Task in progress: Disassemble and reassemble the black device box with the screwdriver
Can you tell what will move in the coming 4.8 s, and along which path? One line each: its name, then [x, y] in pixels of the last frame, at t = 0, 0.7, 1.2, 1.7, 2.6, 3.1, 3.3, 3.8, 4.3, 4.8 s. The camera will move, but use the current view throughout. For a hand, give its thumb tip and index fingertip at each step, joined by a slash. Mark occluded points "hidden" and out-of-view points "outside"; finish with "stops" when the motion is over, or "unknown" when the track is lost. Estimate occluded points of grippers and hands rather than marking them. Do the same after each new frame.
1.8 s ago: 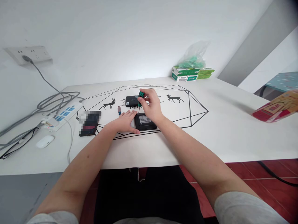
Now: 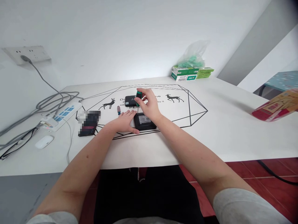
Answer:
right hand: [135, 98]/[135, 90] [137, 97]/[138, 91] [137, 98]/[140, 93] [140, 95]/[144, 90] [137, 96]/[136, 92] [140, 94]/[137, 91] [140, 94]/[139, 91] [135, 96]/[137, 92] [139, 93]/[135, 90] [134, 97]/[139, 93]

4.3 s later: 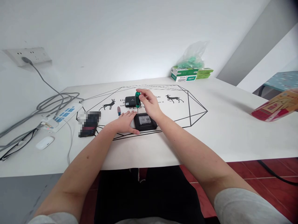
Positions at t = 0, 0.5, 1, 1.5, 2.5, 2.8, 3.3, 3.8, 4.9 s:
green and black screwdriver: [138, 100] [140, 99] [138, 101] [138, 100] [138, 100] [140, 99] [138, 100] [137, 100] [161, 107]
right hand: [139, 94]/[135, 91] [134, 97]/[139, 93] [137, 96]/[133, 92] [136, 96]/[137, 93] [139, 94]/[137, 92] [135, 98]/[138, 94] [137, 98]/[133, 93] [139, 97]/[134, 92] [162, 112]/[161, 107]

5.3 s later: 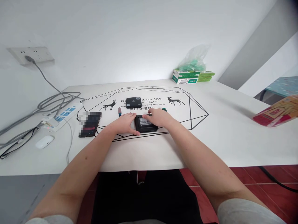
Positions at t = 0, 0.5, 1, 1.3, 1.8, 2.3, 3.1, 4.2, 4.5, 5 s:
green and black screwdriver: [164, 110] [164, 110] [164, 110] [164, 110] [164, 110] [164, 110] [164, 110] [164, 111] [156, 98] [151, 101]
black device box: [146, 123] [139, 114] [149, 114] [151, 109] [149, 102] stops
black device box: [134, 103] [134, 103] [134, 103] [134, 103] [134, 103] [134, 103] [130, 106] [143, 124] stops
left hand: [140, 135]/[137, 115] [143, 129]/[142, 116] [140, 127]/[138, 118] [136, 119]/[131, 112] [135, 119]/[128, 111] [134, 118]/[127, 110] [129, 112]/[123, 105] [140, 136]/[144, 117] [143, 136]/[147, 117] [143, 136]/[146, 117]
right hand: [144, 116]/[150, 115] [136, 116]/[136, 102] [138, 122]/[138, 113] [139, 114]/[144, 106] [145, 108]/[144, 100] [142, 106]/[142, 98] [124, 107]/[128, 102] [158, 114]/[161, 109] [152, 99]/[153, 91] [146, 101]/[146, 92]

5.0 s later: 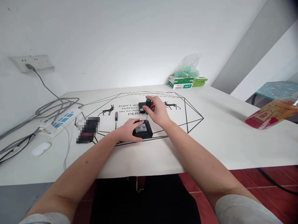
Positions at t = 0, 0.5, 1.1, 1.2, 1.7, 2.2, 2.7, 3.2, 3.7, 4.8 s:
left hand: [142, 140]/[144, 122] [142, 140]/[144, 122] [143, 139]/[144, 122] [143, 137]/[144, 122] [143, 133]/[143, 122] [142, 130]/[142, 119] [141, 129]/[141, 118] [141, 134]/[139, 120] stops
right hand: [144, 106]/[144, 97] [144, 103]/[146, 101] [149, 102]/[144, 102] [149, 102]/[143, 103] [144, 104]/[145, 101] [150, 101]/[144, 102] [145, 104]/[145, 100] [148, 103]/[147, 101] [149, 104]/[145, 100] [152, 102]/[145, 101]

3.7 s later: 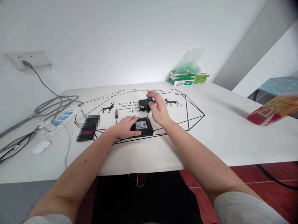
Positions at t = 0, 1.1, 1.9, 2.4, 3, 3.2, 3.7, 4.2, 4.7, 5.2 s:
green and black screwdriver: [149, 105] [149, 105] [150, 103] [147, 104] [149, 102] [147, 104] [145, 106] stops
black device box: [142, 126] [142, 126] [143, 127] [142, 127] [143, 127] [149, 131] stops
left hand: [142, 133]/[139, 118] [142, 133]/[139, 118] [142, 133]/[138, 117] [135, 119]/[134, 122] [135, 137]/[135, 120] [142, 142]/[141, 123] [146, 145]/[143, 120] stops
right hand: [149, 102]/[145, 97] [153, 100]/[146, 98] [146, 102]/[151, 96] [144, 102]/[153, 97] [144, 102]/[151, 96] [143, 103]/[148, 97] [140, 106]/[144, 99] [141, 108]/[138, 99] [147, 105]/[138, 103] [142, 106]/[140, 101]

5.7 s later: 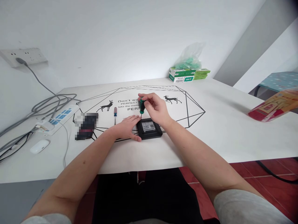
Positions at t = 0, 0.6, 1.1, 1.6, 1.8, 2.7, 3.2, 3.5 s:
green and black screwdriver: [142, 106] [141, 106] [140, 106] [141, 106] [141, 106] [146, 100] stops
left hand: [143, 142]/[142, 117] [144, 141]/[142, 118] [143, 142]/[142, 117] [143, 142]/[142, 118] [143, 142]/[142, 117] [143, 127]/[142, 119] [125, 114]/[127, 118] [123, 116]/[125, 119]
right hand: [142, 102]/[141, 101] [146, 100]/[138, 99] [136, 108]/[141, 100] [147, 102]/[138, 100] [142, 104]/[139, 100] [142, 101]/[147, 93] stops

